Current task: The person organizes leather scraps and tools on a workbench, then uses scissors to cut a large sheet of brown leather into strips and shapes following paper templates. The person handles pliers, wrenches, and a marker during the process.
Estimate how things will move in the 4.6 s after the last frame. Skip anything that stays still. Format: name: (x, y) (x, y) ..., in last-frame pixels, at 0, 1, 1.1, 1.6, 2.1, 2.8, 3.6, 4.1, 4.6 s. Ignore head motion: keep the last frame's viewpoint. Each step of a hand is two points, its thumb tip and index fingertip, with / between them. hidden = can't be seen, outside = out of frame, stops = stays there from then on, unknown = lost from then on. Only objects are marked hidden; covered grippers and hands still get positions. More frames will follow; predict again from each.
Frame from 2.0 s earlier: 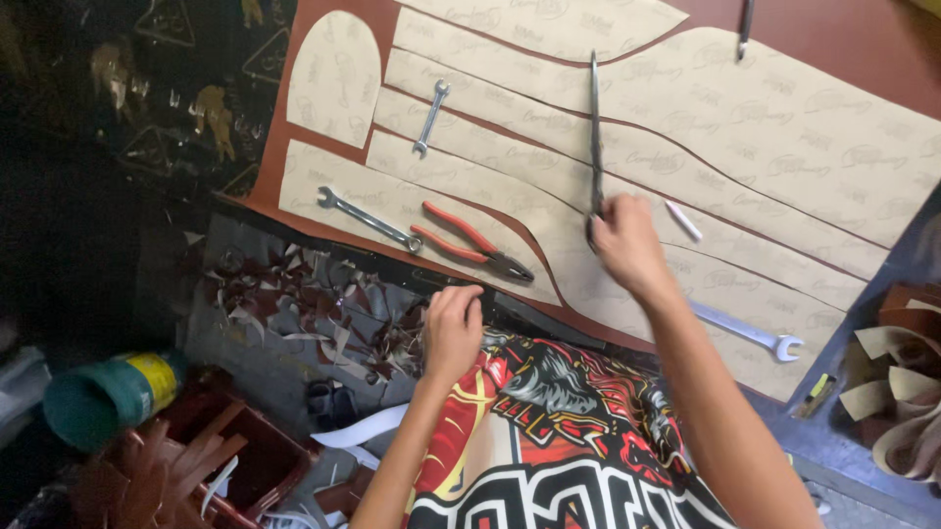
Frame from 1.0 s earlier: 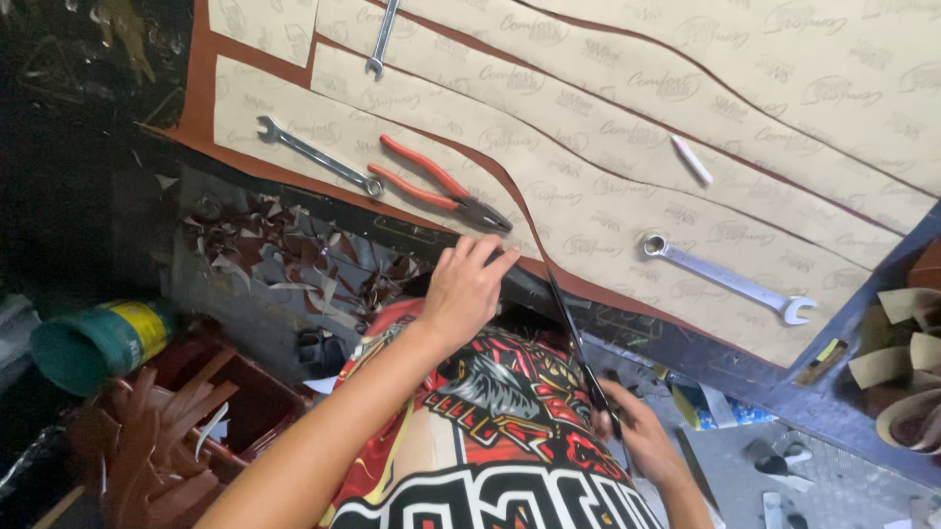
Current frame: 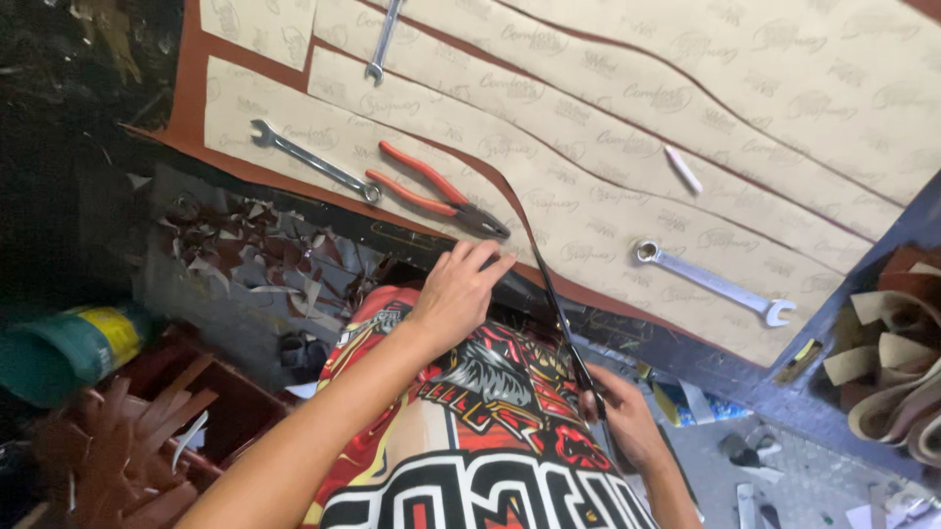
large black scissors: (570, 345) (568, 300) (566, 304) (568, 282) (567, 271) (566, 243) (534, 220) (519, 204) (517, 206)
left hand: (484, 288)/(510, 255) (482, 287)/(502, 256) (483, 291)/(503, 262) (486, 296)/(499, 263) (484, 302)/(497, 272) (484, 294)/(497, 278) (486, 296)/(495, 285) (364, 216)/(294, 167) (363, 204)/(300, 167)
right hand: (583, 392)/(577, 368) (593, 364)/(581, 337) (593, 365)/(582, 340) (595, 347)/(586, 321) (597, 327)/(585, 306) (604, 296)/(594, 278) (573, 259)/(563, 238) (562, 246)/(555, 230) (552, 239)/(546, 223)

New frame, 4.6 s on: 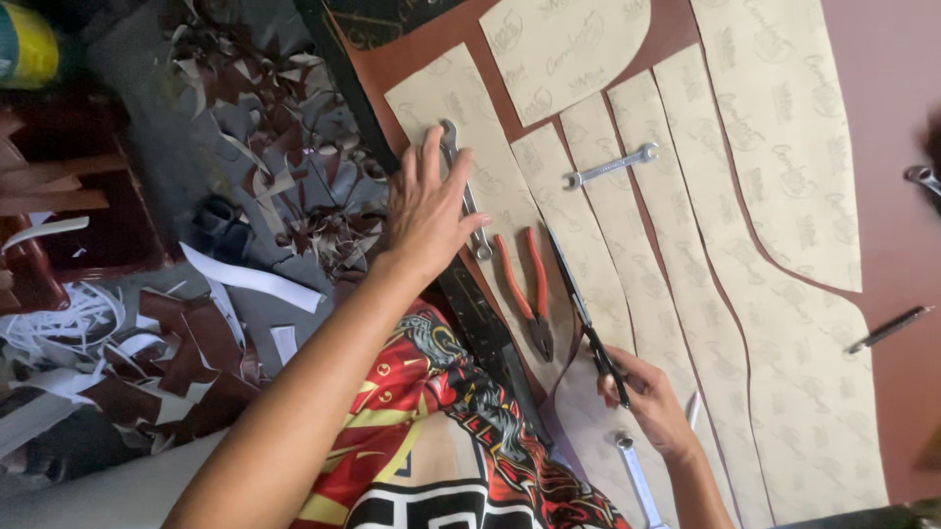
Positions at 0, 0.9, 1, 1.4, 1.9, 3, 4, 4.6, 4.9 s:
large black scissors: (584, 319) (572, 295) (573, 289) (565, 277) (557, 271) (549, 237) (582, 233) (600, 473) (592, 464)
left hand: (483, 221)/(466, 146) (488, 221)/(458, 123) (491, 224)/(460, 124) (494, 231)/(461, 132) (492, 238)/(459, 138) (503, 249)/(464, 139) (502, 238)/(467, 146) (526, 360)/(524, 346) (538, 374)/(529, 354)
right hand: (601, 374)/(591, 346) (591, 355)/(581, 328) (591, 347)/(581, 319) (584, 337)/(575, 310) (571, 328)/(564, 304) (564, 291)/(555, 269) (589, 302)/(576, 286) outside/(603, 501) (616, 518)/(600, 488)

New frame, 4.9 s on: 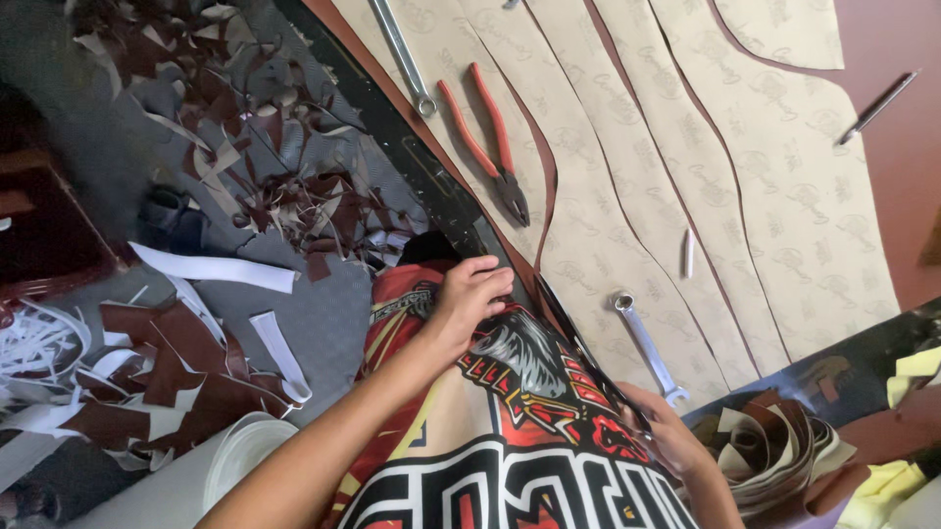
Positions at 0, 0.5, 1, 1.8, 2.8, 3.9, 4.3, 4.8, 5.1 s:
large black scissors: (591, 367) (588, 346) (581, 340) (554, 307) (536, 292) (509, 241) (511, 230) (500, 226) (493, 229)
thin brown leather strip: hidden (523, 280) (518, 272) (506, 271) (504, 268) (493, 256) (486, 242) (440, 173) (404, 118)
left hand: (506, 277)/(497, 262) (515, 273)/(515, 269) (512, 259)/(507, 256) (504, 258)/(507, 266) (503, 273)/(503, 280) (500, 289)/(496, 297) (490, 287)/(484, 290) (436, 176)/(434, 166) (410, 119)/(397, 79)
right hand: (624, 415)/(604, 391) (623, 389)/(603, 371) (613, 383)/(597, 361) (583, 356)/(566, 336) (564, 341)/(550, 318) (540, 298)/(524, 279) (538, 284)/(525, 268) (526, 275)/(514, 260) (519, 278)/(508, 262)

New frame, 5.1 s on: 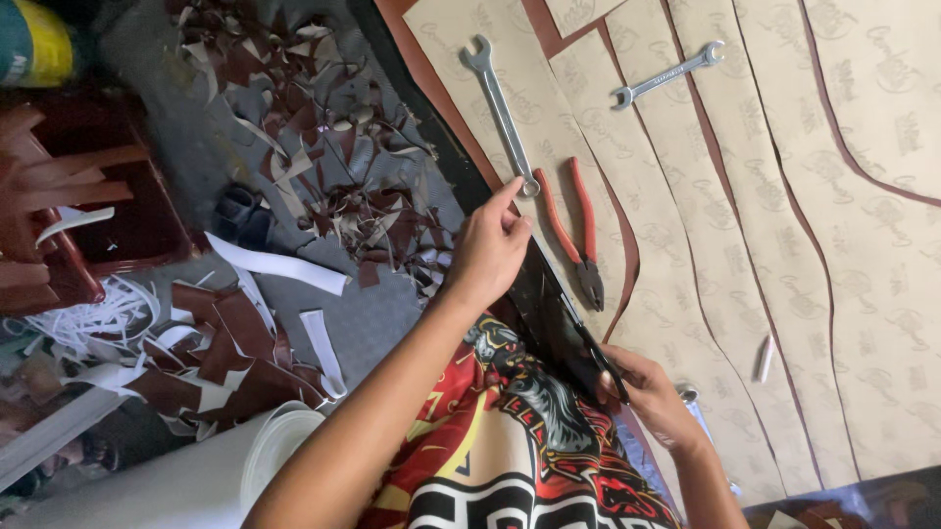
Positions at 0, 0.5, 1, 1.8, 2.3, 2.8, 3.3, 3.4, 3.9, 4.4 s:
large black scissors: (576, 320) (575, 317) (565, 284) (556, 251) (544, 230) (532, 205) (518, 176) (511, 161) (487, 140) (451, 114)
thin brown leather strip: (518, 217) (527, 237) (522, 230) (516, 226) (511, 223) (510, 219) (503, 210) (500, 209) (506, 225) (511, 241)
left hand: (525, 220)/(517, 181) (531, 239)/(532, 244) (527, 242)/(527, 248) (526, 255)/(526, 263) (525, 254)/(524, 262) (527, 259)/(525, 265) (529, 260)/(525, 263) (529, 261)/(524, 266) (522, 260)/(522, 262) (522, 263)/(520, 272)
right hand: (599, 376)/(585, 353) (594, 370)/(582, 346) (589, 341)/(577, 322) (584, 309)/(570, 292) (572, 285)/(558, 267) (556, 261)/(544, 245) (543, 234)/(534, 217) (537, 222)/(527, 208) (513, 195)/(506, 180) (476, 157)/(473, 149)

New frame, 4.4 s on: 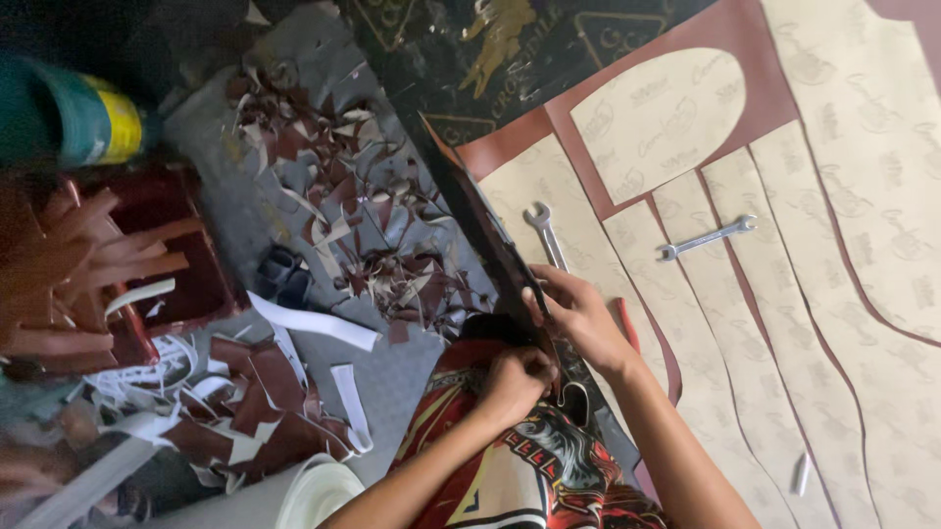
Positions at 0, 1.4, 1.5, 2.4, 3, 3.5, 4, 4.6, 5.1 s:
large black scissors: (507, 247) (504, 313) (481, 325) (416, 224) (410, 212) (435, 195) (437, 183) (520, 290) (604, 396)
medium steel combination wrench: (548, 238) (548, 238) (548, 238) (548, 238) (548, 238) (548, 238) (548, 238) (548, 238) (582, 261)
small rectangular brown leather scrap: hidden hidden hidden (526, 131) (520, 122) (515, 129) (512, 128) (540, 118) (540, 118)
left hand: (554, 369)/(551, 376) (516, 183)/(513, 138) (516, 178)/(517, 147) (469, 155)/(459, 163) (463, 148)/(452, 157) (459, 152)/(450, 161) (453, 147)/(439, 149) (506, 77)/(525, 74) (566, 228)/(580, 234)
right hand: (530, 293)/(523, 276) (501, 346)/(503, 328) (466, 359)/(469, 340) (375, 260)/(387, 235) (375, 237)/(383, 221) (390, 226)/(399, 210) (391, 223)/(405, 208) (481, 306)/(482, 285) (574, 412)/(577, 391)

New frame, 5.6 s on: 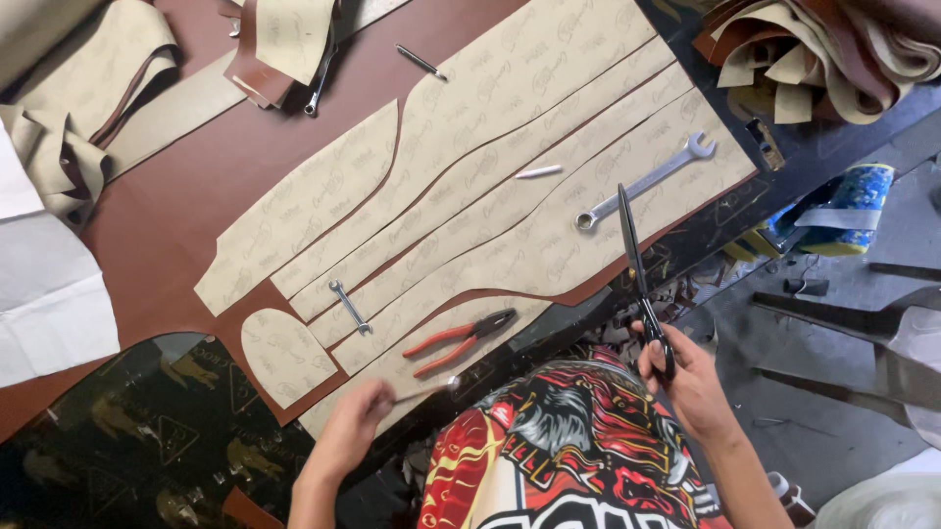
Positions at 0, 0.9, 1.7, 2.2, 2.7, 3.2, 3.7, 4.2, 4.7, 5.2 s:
large black scissors: (643, 294) (642, 311) (736, 244) (876, 191) (886, 169) (863, 191) (864, 199) (853, 198) (838, 205) (816, 215)
medium steel combination wrench: (419, 391) (461, 257) (446, 277) (446, 277) (446, 277) (446, 277) (446, 277) (446, 277) hidden hidden
left hand: (388, 407)/(385, 404) (427, 280)/(434, 267) (651, 276)/(653, 266) (715, 269)/(712, 258) (730, 258)/(729, 247) (726, 251)/(732, 243) (719, 246)/(732, 244) (719, 245)/(731, 244) (721, 246)/(733, 250) (740, 250)/(749, 254)
right hand: (654, 345)/(635, 330) (651, 357)/(634, 345) (824, 286)/(786, 273) outside/(940, 176) outside outside/(906, 178) outside/(905, 179) outside/(897, 176) (936, 192)/(894, 184) (911, 203)/(873, 199)

